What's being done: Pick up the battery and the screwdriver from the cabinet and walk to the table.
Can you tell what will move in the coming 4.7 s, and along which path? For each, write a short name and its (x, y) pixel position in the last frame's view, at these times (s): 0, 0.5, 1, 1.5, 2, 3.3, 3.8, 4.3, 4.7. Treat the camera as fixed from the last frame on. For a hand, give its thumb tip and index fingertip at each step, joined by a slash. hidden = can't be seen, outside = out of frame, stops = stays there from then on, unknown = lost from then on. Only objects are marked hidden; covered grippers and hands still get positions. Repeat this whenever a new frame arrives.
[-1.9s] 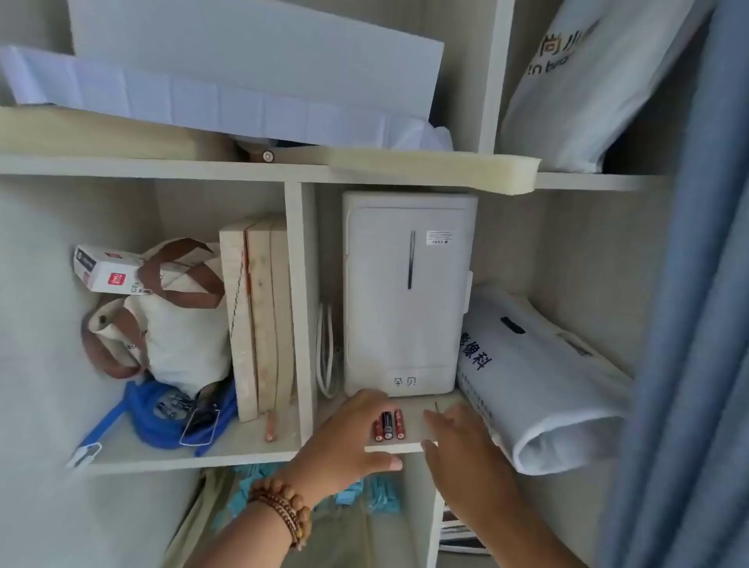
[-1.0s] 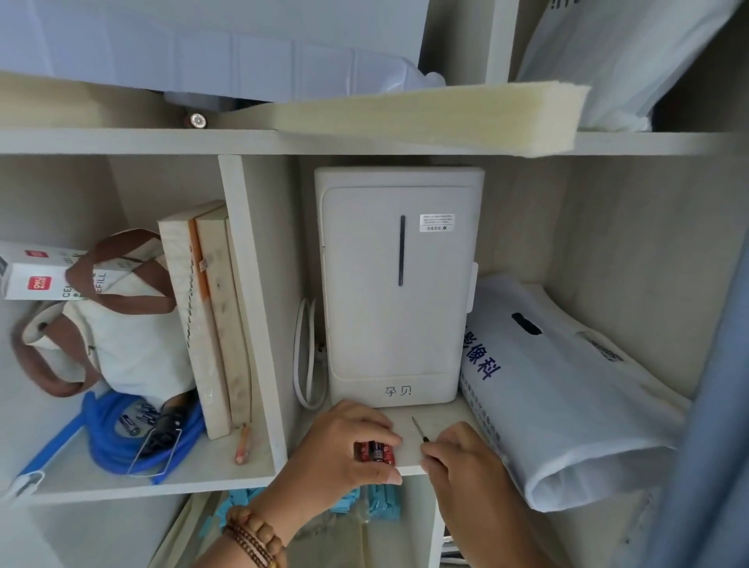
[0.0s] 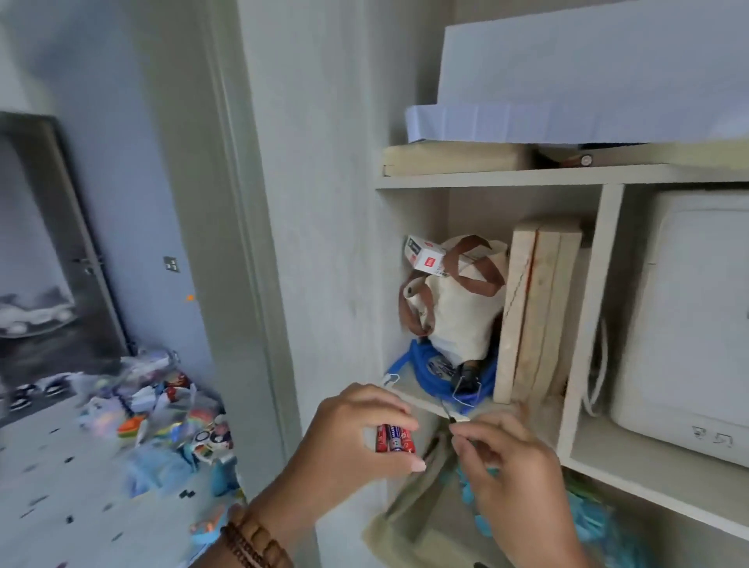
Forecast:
bunch of three red and blue batteries: (394, 439) outside outside outside outside outside outside outside outside
small black screwdriver: (453, 422) (81, 431) outside outside outside outside outside outside outside
left hand: (424, 466)/(419, 424) (8, 480)/(11, 443) outside outside outside outside outside outside outside
right hand: (459, 450)/(451, 439) (104, 449)/(81, 443) outside outside outside outside outside outside outside

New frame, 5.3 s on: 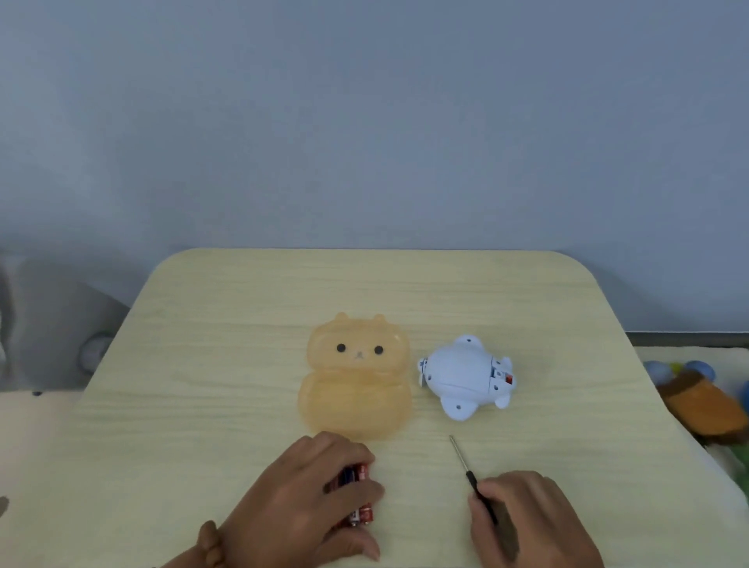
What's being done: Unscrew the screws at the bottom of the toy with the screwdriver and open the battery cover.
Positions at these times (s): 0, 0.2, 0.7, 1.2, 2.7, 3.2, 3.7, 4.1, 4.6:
small black screwdriver: (475, 484) (475, 481) (471, 475) (471, 477) (465, 454) (506, 473) (562, 500) (522, 516) (504, 511)
pale blue plastic toy: (466, 377) (466, 377) (466, 377) (466, 377) (466, 377) (497, 428) (432, 509) (433, 508) (432, 502)
pale blue battery cover: (461, 375) (461, 375) (461, 375) (461, 375) (461, 375) (490, 424) (430, 499) (431, 500) (429, 493)
left hand: (385, 543)/(374, 496) (389, 546)/(377, 497) (386, 539)/(379, 492) (382, 557)/(385, 495) (462, 398)/(438, 311) (526, 518)/(525, 384) outside/(458, 461) outside/(461, 464) outside/(454, 459)
right hand: (482, 490)/(480, 498) (479, 483)/(478, 498) (467, 472)/(477, 490) (466, 476)/(484, 497) (454, 496)/(486, 506) (483, 481)/(517, 485) (555, 500)/(563, 520) (522, 512)/(515, 542) (506, 505)/(500, 528)

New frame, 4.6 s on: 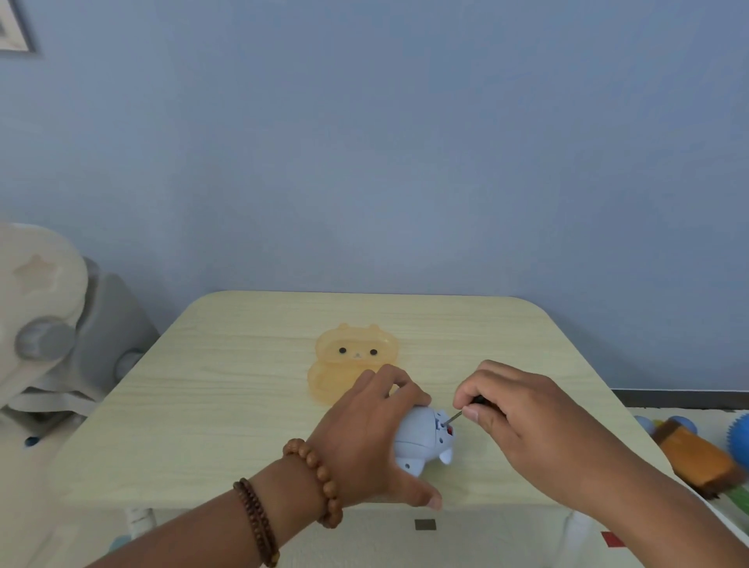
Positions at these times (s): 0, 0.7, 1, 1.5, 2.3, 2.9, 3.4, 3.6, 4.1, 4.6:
small black screwdriver: (467, 406) (451, 412) (451, 412) (452, 415) (449, 418) (448, 417) (457, 404) (494, 396) (517, 416) (522, 427)
right hand: (469, 405)/(464, 418) (442, 392)/(471, 405) (459, 398)/(461, 414) (453, 392)/(468, 401) (450, 400)/(470, 411) (441, 398)/(476, 412) (456, 390)/(480, 399) (492, 386)/(519, 411) (513, 404)/(531, 431) (485, 422)/(492, 392)

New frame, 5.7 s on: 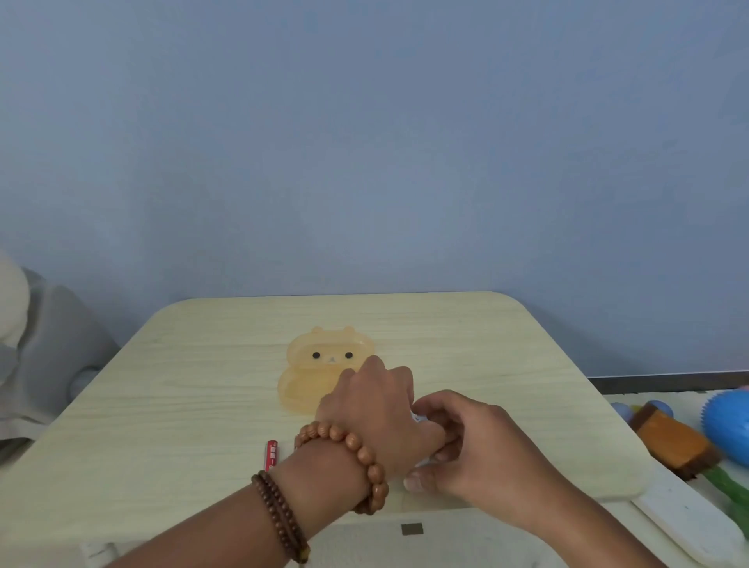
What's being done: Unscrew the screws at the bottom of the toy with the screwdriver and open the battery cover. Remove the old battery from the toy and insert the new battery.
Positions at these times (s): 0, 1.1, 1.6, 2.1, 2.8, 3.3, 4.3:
pale blue plastic toy: (415, 443) (410, 434) (392, 438) (393, 439) (396, 450) stops
pale blue battery cover: hidden (402, 426) (320, 364) (231, 434) (224, 442) stops
left hand: (436, 418)/(412, 407) (432, 440)/(424, 399) (362, 354)/(324, 315) (271, 407)/(216, 407) (406, 380)/(388, 360) (409, 413)/(410, 395) (416, 405)/(418, 407)
right hand: (414, 492)/(410, 426) (418, 478)/(418, 412) (422, 485)/(419, 415) (427, 491)/(422, 419) (421, 491)/(412, 422) stops

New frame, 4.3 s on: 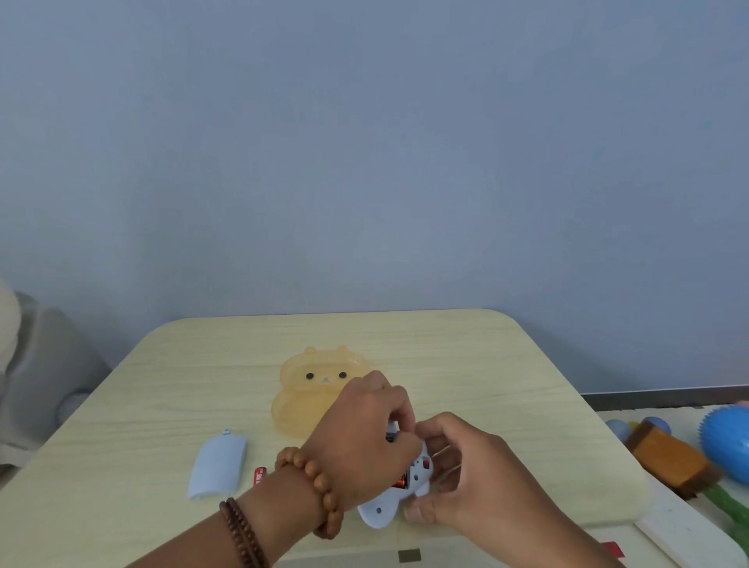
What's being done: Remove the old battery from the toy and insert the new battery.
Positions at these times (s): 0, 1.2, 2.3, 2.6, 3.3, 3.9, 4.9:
pale blue plastic toy: (393, 475) (382, 464) (380, 463) (381, 463) (383, 472) (373, 471) (381, 472)
dark blue battery: (392, 437) (323, 371) (289, 412) stops
orange battery: (376, 464) (376, 464) (376, 464) (376, 464) (376, 464) hidden (361, 468)
left hand: (410, 428)/(412, 431) (336, 392)/(335, 350) (305, 432)/(301, 408) (311, 435)/(311, 390) (369, 510)/(380, 430) (367, 505)/(379, 423) (371, 507)/(377, 423)
right hand: (412, 521)/(407, 448) (409, 517)/(408, 443) (408, 525)/(409, 447) (409, 525)/(409, 444) (372, 454)/(374, 397) (353, 456)/(355, 420) (366, 468)/(364, 459)

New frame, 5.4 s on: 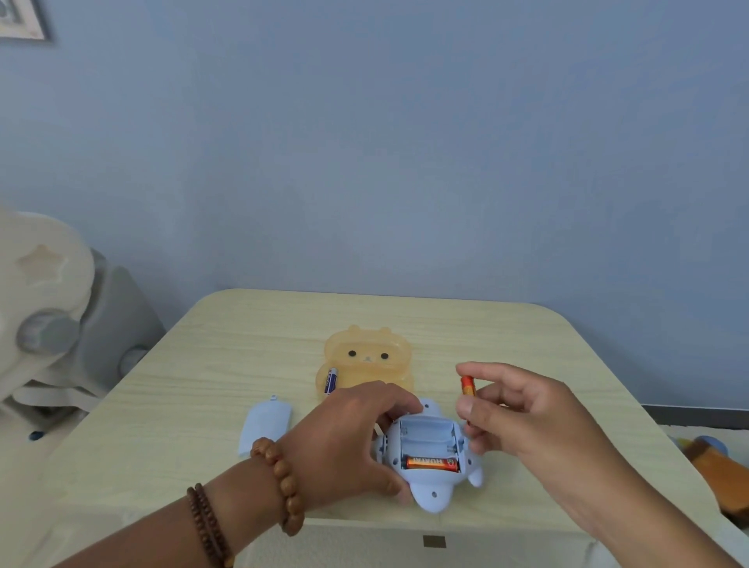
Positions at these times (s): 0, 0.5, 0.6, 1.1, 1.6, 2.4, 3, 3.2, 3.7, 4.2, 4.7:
pale blue plastic toy: (429, 452) (430, 458) (429, 458) (422, 455) (420, 453) (426, 449) (449, 445) (452, 442) (456, 441) (430, 448) (427, 440)
orange battery: (468, 389) (388, 346) (367, 351) (343, 372) (345, 389) stops
orange battery: (431, 464) (431, 464) (431, 464) (431, 464) (431, 464) (431, 464) hidden hidden hidden (426, 397) (362, 355)
left hand: (413, 484)/(426, 408) (413, 492)/(427, 410) (410, 490)/(425, 411) (407, 483)/(419, 405) (403, 482)/(416, 404) (435, 442)/(427, 401) (470, 447)/(437, 399) (470, 440)/(431, 397) (470, 438)/(443, 435) (448, 403)/(426, 398) (369, 375)/(371, 343)
right hand: (463, 405)/(457, 369) (370, 368)/(377, 312) (353, 375)/(356, 329) (338, 394)/(335, 358) (361, 356)/(359, 347) (444, 491)/(441, 429) stops

